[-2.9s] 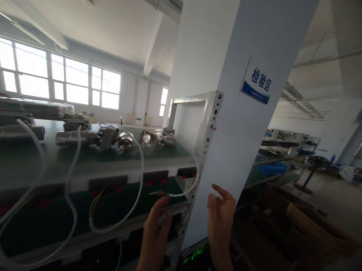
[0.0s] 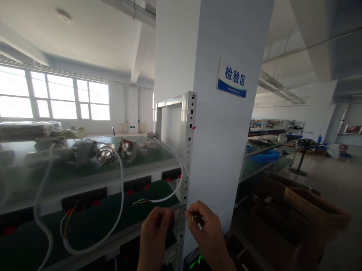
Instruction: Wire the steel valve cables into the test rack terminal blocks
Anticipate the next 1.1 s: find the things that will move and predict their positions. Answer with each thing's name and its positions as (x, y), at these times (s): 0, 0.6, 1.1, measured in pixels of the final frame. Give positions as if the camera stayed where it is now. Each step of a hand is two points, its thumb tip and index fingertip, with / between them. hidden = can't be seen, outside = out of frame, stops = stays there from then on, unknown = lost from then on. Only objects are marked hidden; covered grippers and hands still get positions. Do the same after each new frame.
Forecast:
white valve cable with coloured wire ends: (188, 177) (194, 163) (195, 165)
left hand: (173, 211)/(173, 215) (176, 186)/(168, 178) (177, 179)/(169, 172)
right hand: (190, 215)/(188, 220) (183, 183)/(179, 181) (184, 182)/(178, 181)

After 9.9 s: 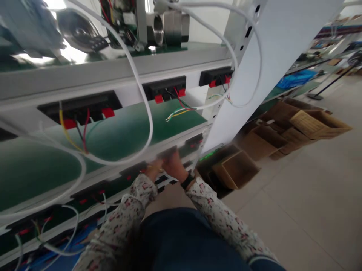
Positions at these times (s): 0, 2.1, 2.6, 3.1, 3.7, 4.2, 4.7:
steel valve: hidden (172, 157) (174, 155) (182, 152) hidden hidden hidden
white valve cable with coloured wire ends: hidden hidden hidden (181, 161) (183, 152) (215, 167) (243, 147)
right hand: (167, 155)/(167, 148) (172, 161)/(176, 148) (175, 162)/(174, 154) (185, 155)/(184, 147) (185, 154)/(185, 148) (222, 173)/(218, 168) (254, 157)/(253, 154)

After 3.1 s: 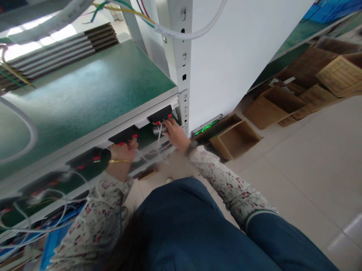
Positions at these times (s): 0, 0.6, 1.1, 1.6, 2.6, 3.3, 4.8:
white valve cable with coloured wire ends: (159, 139) (162, 130) (196, 144) (215, 123) (195, 139) (185, 135) (184, 137)
left hand: (127, 130)/(137, 138) (141, 139)/(140, 136) unknown
right hand: (164, 133)/(161, 123) (163, 131)/(164, 124) (202, 149)/(199, 144) (228, 132)/(226, 128) (194, 152)/(192, 157) (177, 149)/(181, 136) (171, 124)/(172, 128)

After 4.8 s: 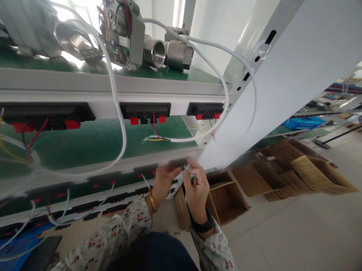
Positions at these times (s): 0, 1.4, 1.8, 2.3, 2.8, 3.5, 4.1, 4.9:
white valve cable with coloured wire ends: (187, 184) (178, 191) stops
white valve cable with coloured wire ends: (170, 194) (170, 194) (170, 194) (165, 192) (152, 209) hidden (110, 270) outside
left hand: (183, 168)/(182, 163) (165, 174)/(165, 171) (125, 217)/(125, 214) (134, 220)/(142, 211) (143, 212)/(152, 205) (129, 212)/(137, 206) (150, 206)/(147, 210) (142, 198)/(145, 202)
right hand: (187, 174)/(187, 177) (191, 201)/(188, 207) (153, 203)/(157, 191) (165, 197)/(155, 202) unknown

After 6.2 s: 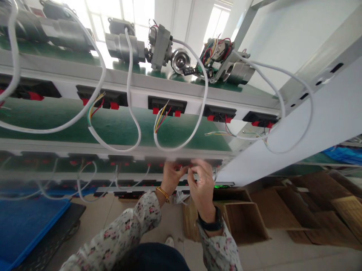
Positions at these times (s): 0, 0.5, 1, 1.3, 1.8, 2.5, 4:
white valve cable with coloured wire ends: (179, 179) (179, 179) (174, 187) (159, 217) (144, 217) (133, 217) (121, 188)
left hand: (190, 167)/(183, 165) (155, 179)/(156, 179) (140, 198)/(142, 198) (144, 197)/(146, 195) (157, 190)/(160, 191) (162, 197)/(156, 202) (154, 165)/(153, 160)
right hand: (192, 169)/(189, 172) (180, 206)/(176, 217) (187, 191)/(186, 197) (187, 229)/(181, 228) (157, 206)/(156, 213) (157, 202)/(161, 206) (155, 168)/(154, 172)

